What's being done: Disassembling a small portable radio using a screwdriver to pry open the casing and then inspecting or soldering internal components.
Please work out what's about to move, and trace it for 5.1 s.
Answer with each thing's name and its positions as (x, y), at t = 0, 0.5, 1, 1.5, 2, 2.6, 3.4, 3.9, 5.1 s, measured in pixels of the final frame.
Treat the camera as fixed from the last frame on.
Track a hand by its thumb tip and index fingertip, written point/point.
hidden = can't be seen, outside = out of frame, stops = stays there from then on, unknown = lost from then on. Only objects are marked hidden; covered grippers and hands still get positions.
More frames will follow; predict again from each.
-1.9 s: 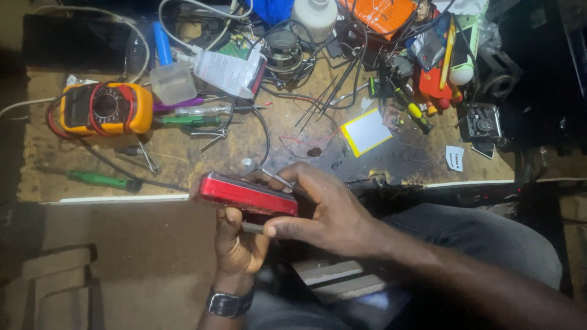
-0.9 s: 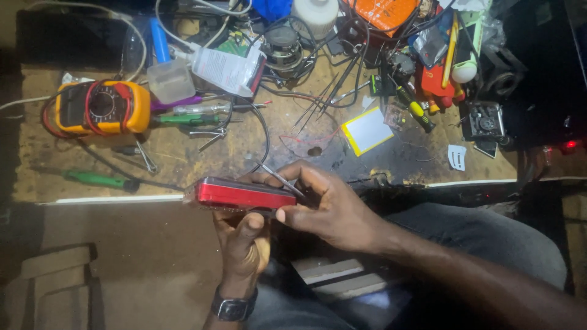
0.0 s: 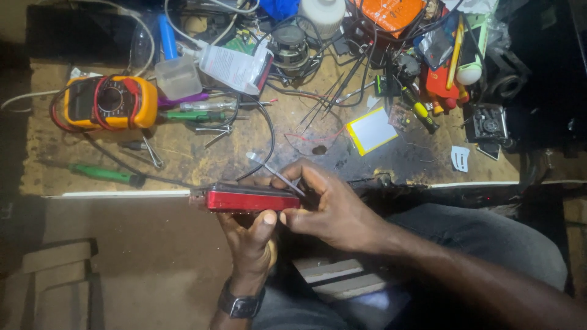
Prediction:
red and black portable radio: (250, 200) (242, 197) (242, 191) (240, 195) (234, 187) (232, 187) (236, 184) (235, 185) (257, 170)
thin metal pry tool: (278, 175) (268, 183) (277, 176) (267, 176) (271, 170) (271, 169) (267, 158) (266, 160) (331, 75)
left hand: (271, 211)/(246, 183) (262, 208)/(230, 183) (261, 199)/(236, 184) (260, 200)/(234, 185) (245, 193)/(225, 172) (242, 197)/(222, 173) (248, 188)/(218, 168) (252, 190)/(217, 174) (276, 199)/(234, 164)
right hand: (282, 214)/(280, 193) (275, 209)/(269, 189) (277, 202)/(270, 185) (275, 203)/(267, 183) (270, 205)/(261, 176) (267, 203)/(258, 176) (269, 187)/(260, 167) (272, 195)/(264, 173) (281, 172)/(272, 141)

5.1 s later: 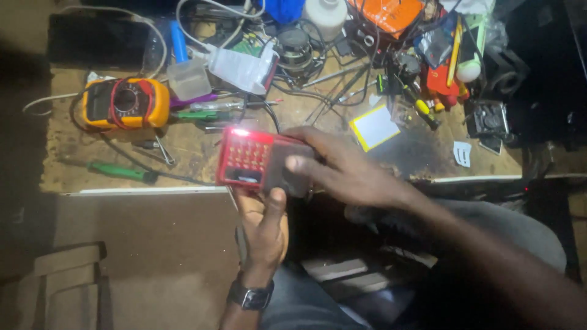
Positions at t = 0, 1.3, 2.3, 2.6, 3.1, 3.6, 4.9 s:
red and black portable radio: (265, 162) (302, 195) (302, 204) (302, 205) (301, 206) (300, 207) (270, 179)
left hand: (284, 190)/(243, 158) (288, 203)/(305, 163) (296, 199)/(295, 160) (298, 206)/(289, 158) (304, 206)/(290, 160) (299, 203)/(300, 162) (265, 202)/(236, 146)
right hand: (289, 162)/(279, 135) (319, 183)/(296, 152) (305, 193)/(296, 158) (301, 194)/(292, 162) (307, 189)/(293, 161) (300, 189)/(293, 162) (289, 219)/(282, 153)

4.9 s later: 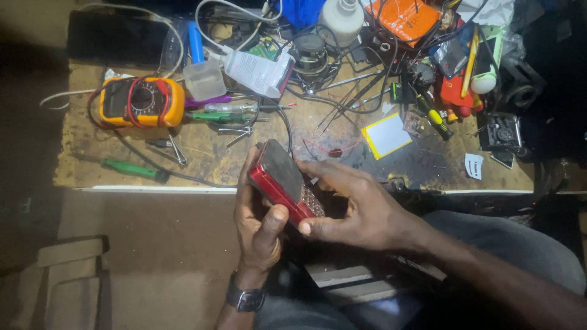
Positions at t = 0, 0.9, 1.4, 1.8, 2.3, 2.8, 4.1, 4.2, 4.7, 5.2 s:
red and black portable radio: (285, 186) (286, 178) (295, 183) (289, 180) (254, 170) (327, 195) (298, 200) (295, 201) (301, 193) (301, 189)
purple screwdriver with orange cap: (207, 102) (207, 102) (207, 102) (207, 102) (207, 102) (207, 102) (207, 102) (207, 102) (214, 105) (219, 105)
left hand: (281, 210)/(252, 152) (257, 187)/(262, 164) (264, 184)/(274, 163) (256, 191)/(268, 172) (236, 191)/(244, 148) (309, 210)/(317, 166) (286, 199)/(315, 191) (285, 199)/(314, 191) (283, 198)/(312, 185) (283, 194)/(307, 190)
right hand: (303, 228)/(297, 161) (325, 186)/(309, 147) (322, 166)/(312, 135) (375, 104)/(368, 103) (396, 111)/(387, 108) (401, 99)/(389, 90) (209, 103)/(220, 101) (199, 111)/(209, 106) (211, 102)/(213, 101) (216, 106)/(220, 101)

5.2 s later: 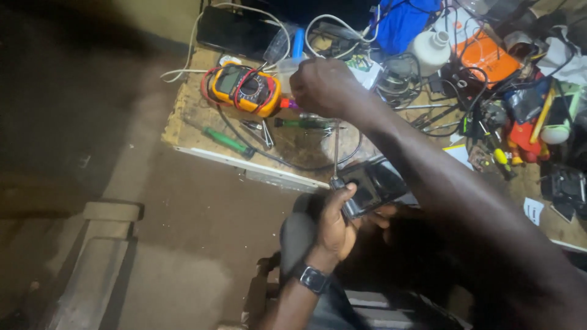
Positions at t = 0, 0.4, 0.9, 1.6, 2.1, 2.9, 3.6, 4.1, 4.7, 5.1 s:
purple screwdriver with orange cap: (293, 105) (292, 103) (472, 119) (418, 198) (408, 197) (387, 187) (404, 196) (402, 197) (390, 196) (387, 191)
left hand: (354, 187)/(374, 189) (353, 184)/(374, 182) (334, 177)/(360, 162) (341, 180)/(363, 166) (342, 178)/(362, 164) (352, 180)/(359, 168) (353, 180)/(364, 169) (351, 184)/(359, 171) (353, 181)/(360, 170) (356, 184)/(359, 170)
right hand: (301, 102)/(305, 99) (292, 109)/(296, 104) (501, 111)/(512, 102) (455, 214)/(451, 185) (437, 209)/(437, 190) (434, 207)/(428, 182) (448, 203)/(453, 190) (436, 200)/(445, 194) (424, 202)/(424, 195) (430, 202)/(434, 203)

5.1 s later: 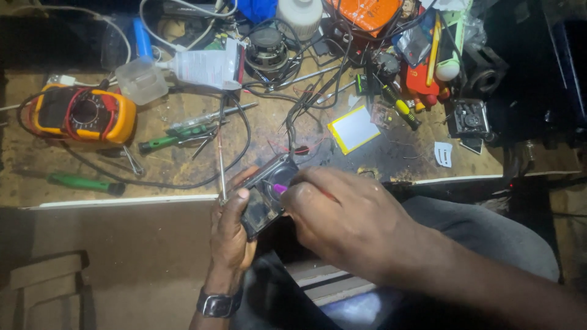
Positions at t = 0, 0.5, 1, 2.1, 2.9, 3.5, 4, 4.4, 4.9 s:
purple screwdriver with orange cap: (282, 190) hidden hidden (320, 190) (294, 199) (309, 193) (312, 188) (301, 192) (299, 186)
right hand: (299, 207)/(302, 208) (288, 195)/(295, 199) (301, 206)/(286, 194) (270, 208)/(311, 203) (287, 232)/(271, 207) (296, 220)/(283, 210) (298, 206)/(298, 194) (308, 219)/(288, 204) (310, 209)/(289, 202)

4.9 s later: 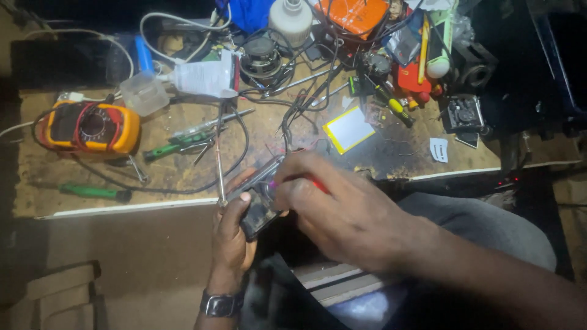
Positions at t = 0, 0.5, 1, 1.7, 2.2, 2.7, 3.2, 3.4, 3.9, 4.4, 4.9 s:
red and black portable radio: (259, 198) (261, 198) (261, 197) (278, 202) (268, 195) (285, 197) (258, 190) (258, 190) (259, 190) (261, 189) (262, 186)
purple screwdriver with orange cap: (289, 183) (281, 186) (279, 185) (280, 152) (270, 160) (308, 153) (326, 159) (326, 156) (320, 158) (308, 160) (317, 150)
left hand: (247, 195)/(253, 171) (249, 195)/(254, 171) (248, 193)/(253, 171) (262, 206)/(253, 161) (258, 194)/(252, 154) (274, 204)/(271, 177) (245, 202)/(250, 167) (246, 200)/(249, 165) (246, 197)/(248, 166) (250, 191)/(250, 165) (252, 191)/(253, 165)
right hand: (300, 204)/(279, 199) (290, 205)/(279, 187) (305, 203)/(284, 197) (294, 165)/(290, 154) (284, 172)/(280, 166) (319, 162)/(315, 146) (338, 170)/(340, 153) (336, 164)/(342, 155) (329, 167)/(334, 155) (340, 173)/(333, 177) (334, 160)/(327, 150)

